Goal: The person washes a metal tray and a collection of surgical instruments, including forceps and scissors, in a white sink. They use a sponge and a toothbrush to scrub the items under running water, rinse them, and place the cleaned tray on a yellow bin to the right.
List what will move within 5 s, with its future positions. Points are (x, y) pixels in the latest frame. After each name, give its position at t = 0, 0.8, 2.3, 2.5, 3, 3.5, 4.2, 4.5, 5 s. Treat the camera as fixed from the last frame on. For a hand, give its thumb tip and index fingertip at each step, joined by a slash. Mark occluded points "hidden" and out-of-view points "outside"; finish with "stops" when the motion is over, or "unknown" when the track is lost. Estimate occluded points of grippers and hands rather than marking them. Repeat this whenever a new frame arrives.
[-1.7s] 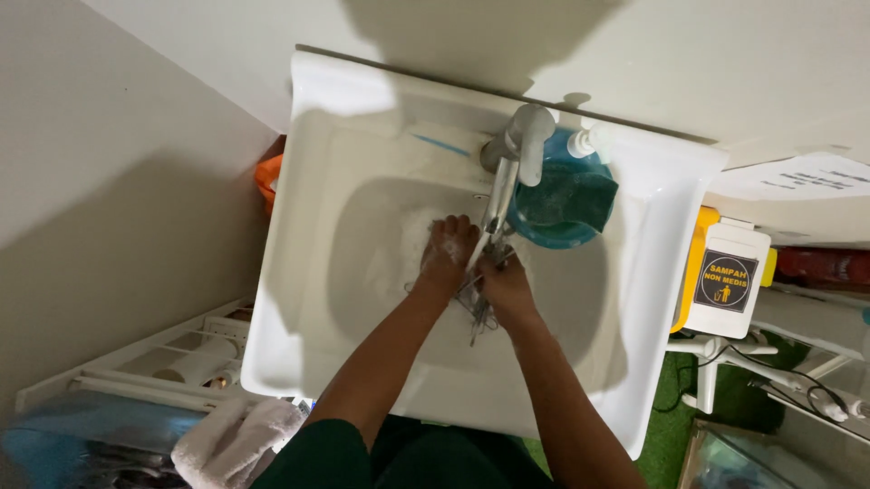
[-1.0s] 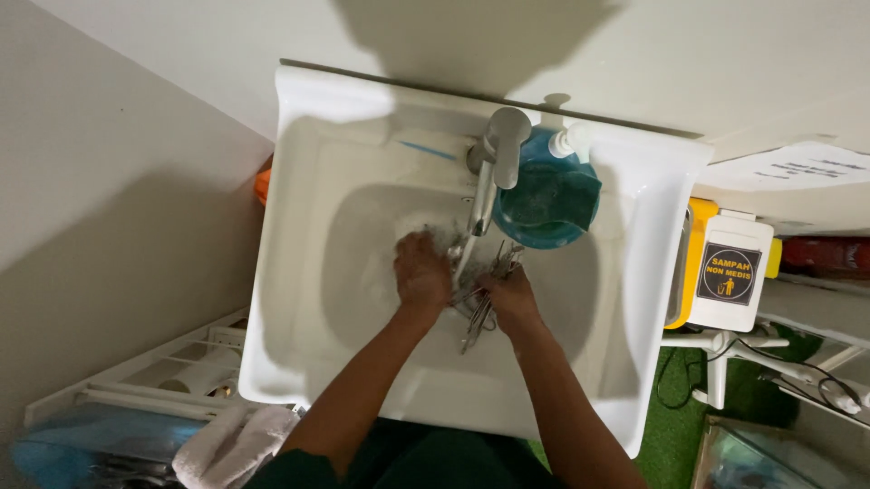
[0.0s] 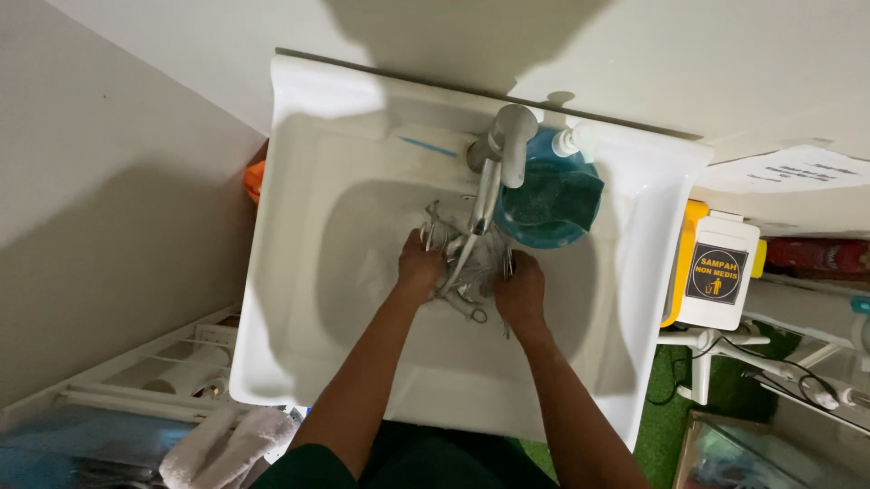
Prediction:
bunch of steel surgical instruments: (453, 258) (455, 261) (446, 257) (439, 267) (391, 264) stops
left hand: (440, 253)/(433, 240) (441, 275)/(444, 246) (449, 255)/(454, 248) (450, 259)/(434, 248) (408, 273)/(400, 244) (401, 269)/(368, 241) (403, 271)/(375, 243) (400, 271)/(383, 246) (402, 272)/(389, 249)
right hand: (498, 277)/(504, 268) (443, 241)/(451, 230) (467, 246)/(454, 234) (494, 249)/(476, 238) (476, 230)/(462, 223) (480, 233)/(463, 229) (487, 243)/(470, 234) (468, 250)/(445, 246) (459, 262)/(457, 237)

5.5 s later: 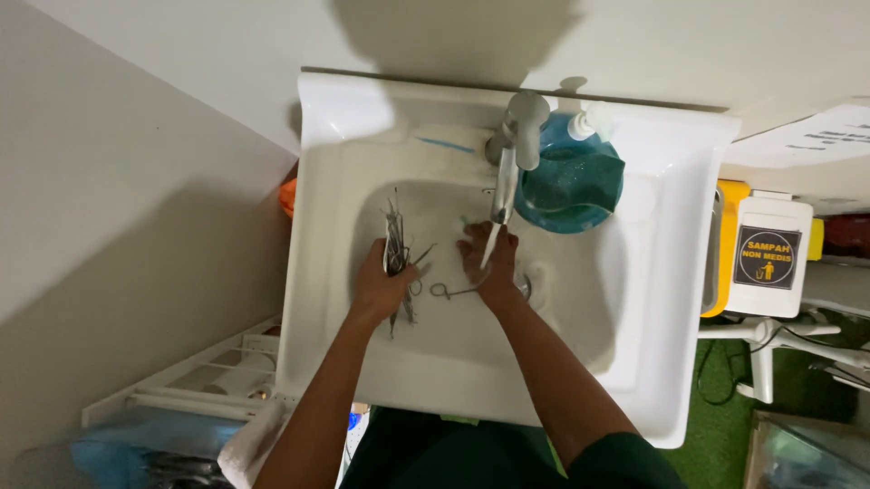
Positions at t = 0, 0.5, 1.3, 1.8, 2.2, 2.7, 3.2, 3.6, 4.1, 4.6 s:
bunch of steel surgical instruments: (397, 258) (392, 264) (405, 264) (418, 257) (444, 251) (446, 262) stops
small green plastic tube: (465, 223) (457, 243) (474, 253) (476, 244) (479, 259) (479, 249) (518, 256) (506, 261) (492, 258) (471, 268)
left hand: (416, 270)/(402, 254) (411, 270)/(400, 257) (424, 272)/(412, 255) (437, 266)/(420, 252) (457, 247)/(450, 231) (460, 259)/(458, 255) (485, 239)/(495, 232) (474, 241)/(487, 242) (471, 282)/(469, 276) (465, 294)/(461, 288)
right hand: (462, 246)/(470, 228) (460, 242)/(465, 240) (486, 232)/(475, 247) (483, 227)/(479, 255) (483, 246)/(478, 228) (501, 248)/(494, 246) (525, 262)/(531, 257) (509, 275)/(512, 272) (497, 249)/(488, 257) (494, 249)/(480, 251)

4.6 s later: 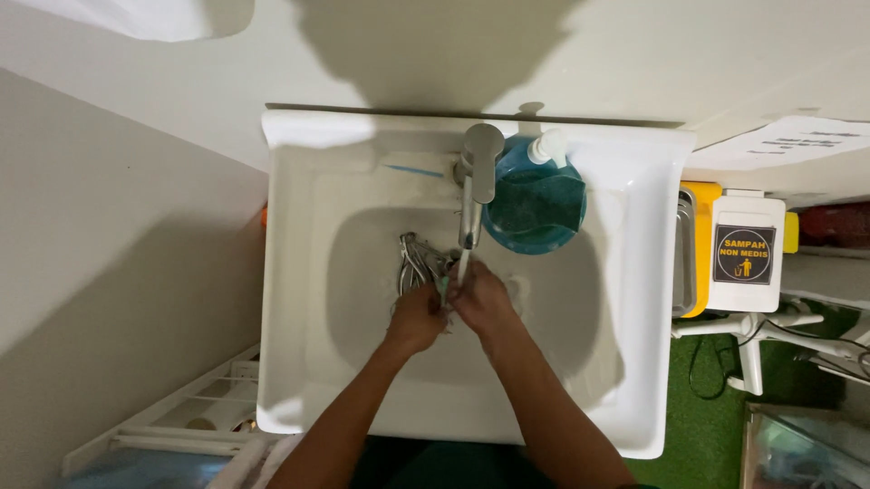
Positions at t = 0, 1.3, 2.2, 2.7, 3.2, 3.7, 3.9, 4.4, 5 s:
small green plastic tube: (444, 287) (403, 201) (368, 257) (368, 254) (367, 244) (400, 238) (411, 244) (436, 256) (438, 258)
thin blue plastic stick: (415, 170) (415, 170) (415, 170) (403, 185) (413, 174) hidden hidden hidden hidden
left hand: (444, 310)/(440, 305) (389, 221)/(388, 214) (381, 278)/(375, 275) (381, 279)/(375, 271) (381, 267)/(379, 261) (412, 252)/(413, 251) (444, 268)/(446, 268) (462, 289)/(459, 278) (467, 275)/(462, 274)
right hand: (471, 263)/(457, 266) (454, 262)/(449, 255) (397, 204)/(422, 163) (411, 208)/(409, 197) (425, 219)/(426, 202) (435, 250)/(437, 259) (466, 282)/(462, 271) (572, 333)/(560, 287) (742, 320)/(740, 307)

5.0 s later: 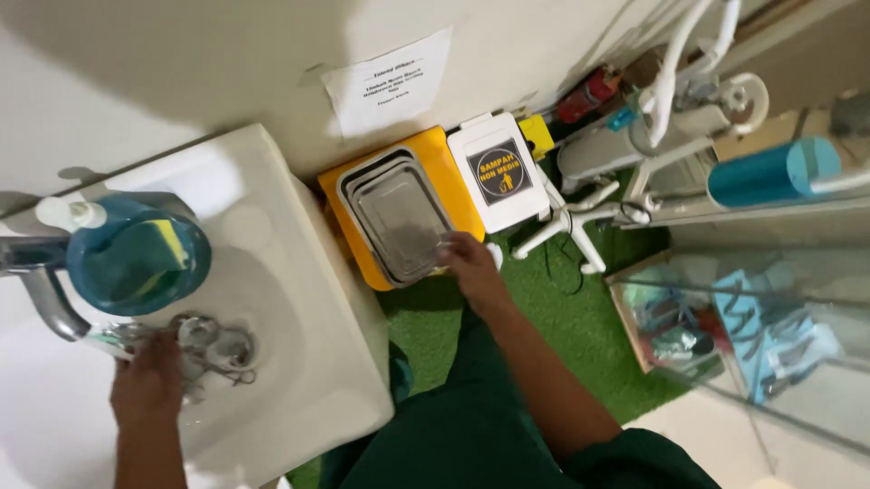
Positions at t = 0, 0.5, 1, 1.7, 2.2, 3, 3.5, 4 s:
small green plastic tube: (109, 342) (330, 255) (481, 196) (506, 204) (487, 147) (436, 191) (263, 259) hidden
white bin lid with black label: (499, 173) (499, 173) (499, 173) (511, 176) (527, 134) (503, 174) stops
left hand: (159, 340)/(167, 338) (388, 296)/(391, 293) (489, 206)/(486, 213) (508, 217)/(500, 220) (495, 148)/(495, 152) (440, 209)/(440, 214) (271, 269)/(271, 260) (238, 302)/(246, 298)
right hand: (442, 253)/(442, 240) (503, 224)/(502, 214) (529, 219)/(528, 214) (543, 231)/(542, 228) (532, 199)/(532, 195) (482, 222)/(480, 222) (274, 275)/(271, 268) (227, 283)/(238, 282)

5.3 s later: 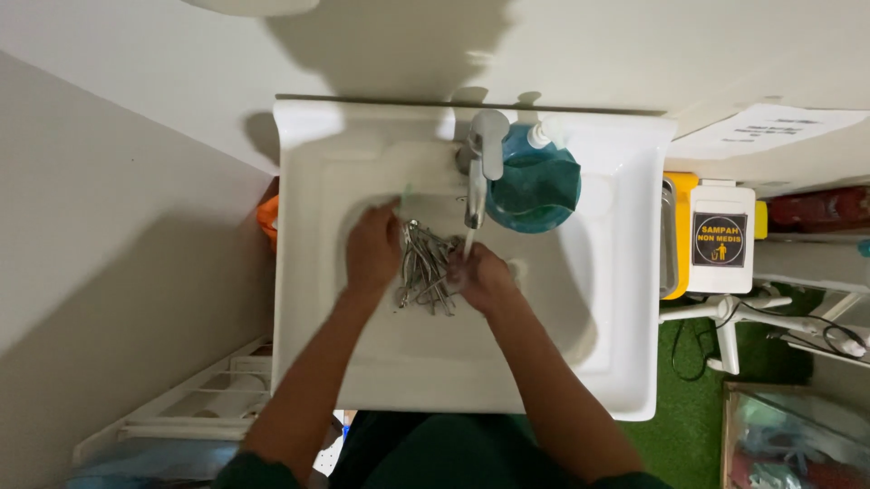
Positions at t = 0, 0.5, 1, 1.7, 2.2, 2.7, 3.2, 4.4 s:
bunch of steel surgical instruments: (426, 268) (426, 268) (426, 268) (443, 256) (410, 261) (413, 255) (411, 254) (405, 264)
small green plastic tube: (405, 198) (400, 154) (392, 156) stops
round metal drain plug: (464, 225) (464, 225) (464, 225) (464, 225) (464, 225) hidden hidden (458, 244)
small round steel cup: hidden hidden hidden (487, 299) (474, 284) hidden hidden (478, 291)
left hand: (397, 218)/(399, 201) (382, 180)/(386, 155) (434, 244)/(443, 239) (458, 250)/(415, 238) (411, 252)/(399, 245) (446, 237)/(399, 224) (438, 253)/(445, 229) (434, 291)/(438, 269)
right hand: (471, 246)/(460, 250) (473, 236)/(462, 229) (462, 256)/(462, 254) (485, 316)/(496, 280) (488, 289)/(489, 271) (450, 287)/(454, 262) (439, 298)/(452, 269) (468, 250)/(467, 240)

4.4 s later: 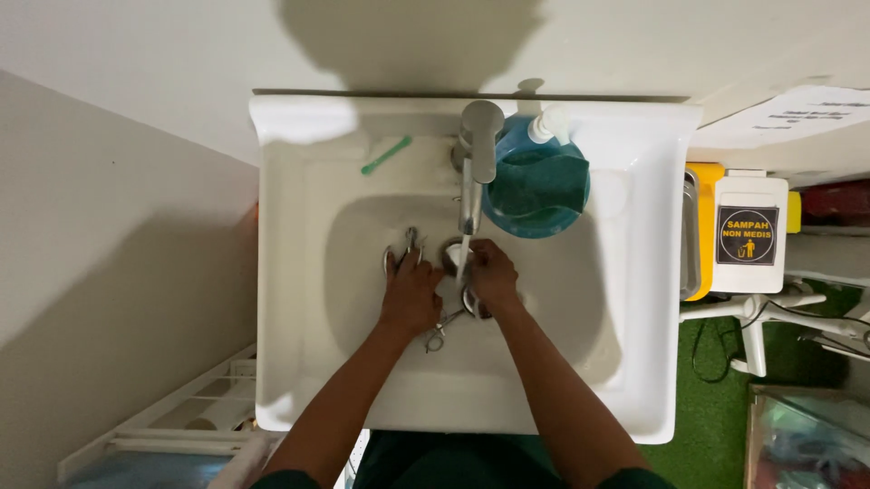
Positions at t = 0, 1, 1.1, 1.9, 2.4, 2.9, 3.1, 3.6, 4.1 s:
round metal drain plug: (458, 254) (496, 264) (497, 264) hidden hidden hidden (484, 259) (490, 251) (499, 248)
left hand: (436, 298)/(440, 275) (415, 299)/(426, 284) (418, 297)/(433, 276) (423, 295)/(433, 269) (431, 281)/(426, 267) (434, 282)/(429, 259) (435, 279)/(425, 256) (433, 278)/(425, 271) (422, 276)/(413, 273)
right hand: (472, 255)/(472, 244) (488, 276)/(516, 251) (491, 278)/(516, 254) (459, 261)/(458, 245) (467, 258)/(462, 255) (473, 257)/(463, 253) (485, 254)/(486, 250) (467, 259)/(466, 258) (481, 262)/(477, 246)

